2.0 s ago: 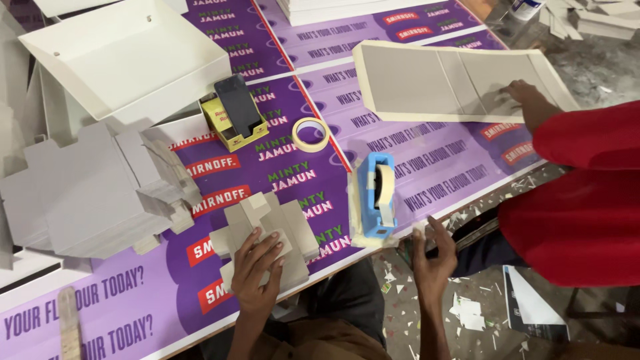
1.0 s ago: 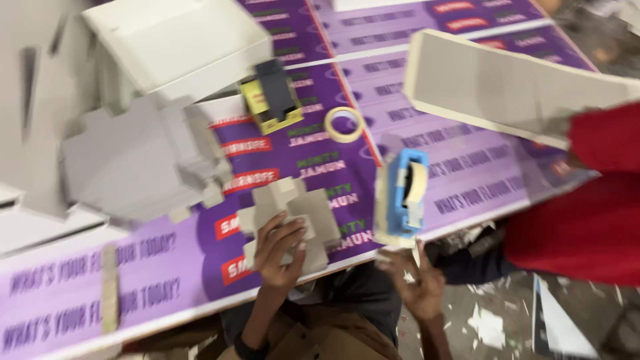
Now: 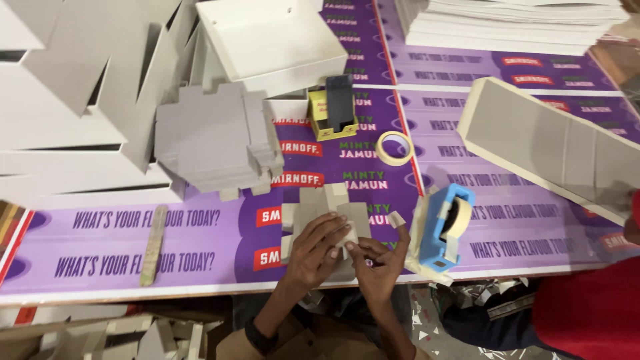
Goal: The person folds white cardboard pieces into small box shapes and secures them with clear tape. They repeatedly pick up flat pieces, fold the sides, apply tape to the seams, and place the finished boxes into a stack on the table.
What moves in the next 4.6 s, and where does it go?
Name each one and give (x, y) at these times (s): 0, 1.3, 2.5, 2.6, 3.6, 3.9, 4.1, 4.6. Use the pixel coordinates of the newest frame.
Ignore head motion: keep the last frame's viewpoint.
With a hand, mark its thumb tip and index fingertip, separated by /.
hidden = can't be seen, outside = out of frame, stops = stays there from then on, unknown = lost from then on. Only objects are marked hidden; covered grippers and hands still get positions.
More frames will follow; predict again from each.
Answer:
small grey cardboard box: (338, 214) (330, 221) (325, 215) (326, 216) (332, 219) (307, 227) hidden hidden
short strip of tape: (396, 219) (341, 241) (339, 238) (340, 239) hidden hidden hidden hidden
left hand: (340, 244)/(347, 225) (313, 246)/(312, 232) (332, 258)/(332, 240) (334, 259)/(336, 241) (316, 262)/(303, 225) (313, 263)/(297, 229) (313, 255)/(295, 228) (294, 251)/(290, 233)
right hand: (351, 245)/(393, 221) (331, 253)/(348, 228) (341, 244)/(361, 216) (341, 244)/(359, 217) (337, 245)/(348, 218) (341, 246)/(356, 223) (326, 250)/(346, 226) (334, 242)/(365, 214)

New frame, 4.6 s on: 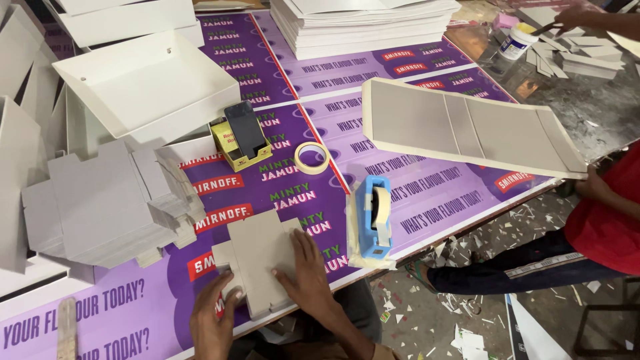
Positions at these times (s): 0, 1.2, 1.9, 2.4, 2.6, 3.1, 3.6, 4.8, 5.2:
small grey cardboard box: (262, 258) (249, 297) (294, 321) (279, 261) (266, 247) (263, 244) (266, 248) stops
left hand: (238, 293)/(228, 276) (201, 308)/(220, 280) (237, 321)/(259, 293) (289, 282)/(288, 255) (283, 277)/(285, 258) (281, 272)/(276, 261) (286, 275)/(278, 266) stops
right hand: (276, 269)/(298, 231) (316, 344)/(295, 287) (352, 309)/(301, 315) (297, 279)/(302, 258) (293, 269)/(287, 257) (288, 271)/(295, 259) (298, 277)/(303, 261) (393, 269)/(397, 272) (381, 236)/(405, 216)

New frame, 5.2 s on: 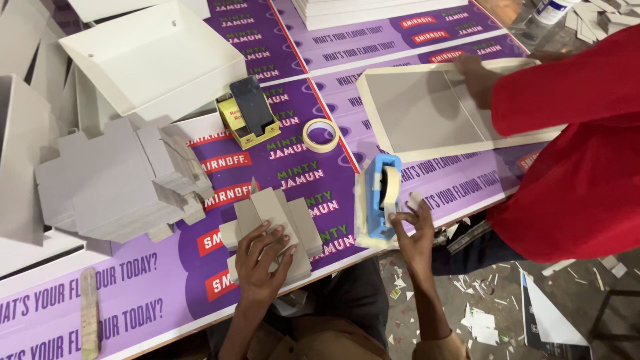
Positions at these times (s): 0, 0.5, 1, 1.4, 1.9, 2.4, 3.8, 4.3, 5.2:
small grey cardboard box: (273, 220) (271, 219) (272, 224) (271, 220) (279, 217) (261, 223) (253, 222) (259, 225) (266, 218)
short strip of tape: (414, 201) (412, 222) (364, 213) (317, 205) (317, 217) (295, 213) (271, 232) (283, 246) hidden
left hand: (291, 248)/(286, 239) (288, 250)/(285, 242) (284, 255)/(282, 237) (292, 281)/(284, 239) (282, 252)/(281, 222) (270, 247)/(259, 229) (265, 258)/(260, 248) (266, 262)/(265, 246) (285, 254)/(281, 243)
right hand: (390, 213)/(417, 192) (391, 237)/(414, 218) (340, 281)/(360, 233) (288, 245)/(311, 195) (299, 242)/(318, 212) (282, 248)/(288, 212) (282, 251)/(286, 224) (288, 249)/(314, 203) (287, 252)/(297, 220)

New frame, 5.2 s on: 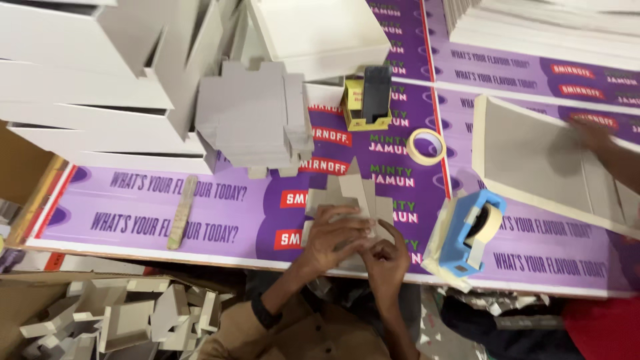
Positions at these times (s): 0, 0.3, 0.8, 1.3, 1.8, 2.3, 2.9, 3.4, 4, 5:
small grey cardboard box: (358, 204) (348, 207) (341, 267) (358, 205) stops
short strip of tape: hidden hidden hidden hidden hidden hidden hidden hidden (470, 266) (513, 281)
left hand: (365, 244)/(367, 232) (357, 255)/(340, 219) (349, 256)/(347, 241) (376, 240)/(366, 205) (361, 236)/(368, 219) (364, 233)/(365, 220) (352, 240)/(366, 224) (357, 241)/(365, 226) (354, 240)/(363, 227) (350, 242)/(362, 225)
right hand: (360, 243)/(381, 218) (350, 245)/(370, 224) (368, 277)/(372, 250) (363, 230)/(362, 217) (360, 231)/(357, 228) (367, 235)/(374, 230) (367, 253)/(381, 234) (491, 268)/(482, 258) (462, 275)/(461, 281) (468, 276)/(511, 278)

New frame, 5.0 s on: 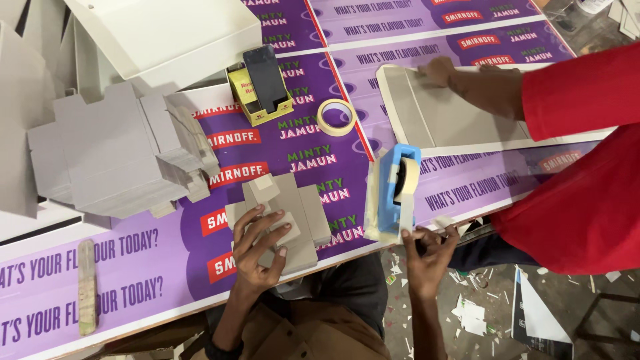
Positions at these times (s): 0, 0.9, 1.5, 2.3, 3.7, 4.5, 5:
small grey cardboard box: (273, 209) (276, 212) (279, 205) (269, 214) (288, 214) (293, 211) (307, 199)
short strip of tape: (443, 222) (349, 198) (321, 189) hidden hidden hidden hidden
left hand: (281, 249)/(286, 227) (279, 252)/(284, 226) (290, 253)/(294, 220) (291, 242)/(277, 223) (293, 253)/(292, 238) (311, 246)/(307, 235) (254, 258)/(242, 236)
right hand: (405, 232)/(441, 219) (305, 252)/(347, 201) (297, 238)/(320, 190) (287, 248)/(306, 203) (304, 250)/(333, 206) (310, 246)/(333, 216) (315, 233)/(346, 200)

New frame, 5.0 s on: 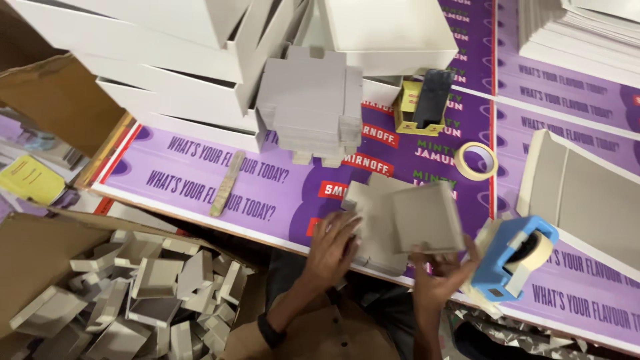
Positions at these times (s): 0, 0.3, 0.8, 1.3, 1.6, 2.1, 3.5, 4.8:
small grey cardboard box: (427, 219) (284, 266) hidden hidden hidden hidden hidden hidden
small grey cardboard box: (378, 222) (378, 222) (388, 224) (395, 253) (395, 267) (404, 276) (417, 210) (432, 208)
left hand: (357, 241)/(358, 217) (352, 235)/(358, 214) (351, 239)/(354, 216) (386, 244)/(375, 217) (372, 244)/(377, 240) (384, 256)/(381, 225) (411, 244)/(418, 233) (403, 239)/(411, 233)
right hand: (418, 252)/(465, 240) (371, 273)/(355, 241) (409, 242)/(438, 225) (413, 257)/(417, 244) (425, 279)/(421, 253) (420, 307)/(415, 292) (417, 245)/(420, 237) (506, 307)/(506, 305)

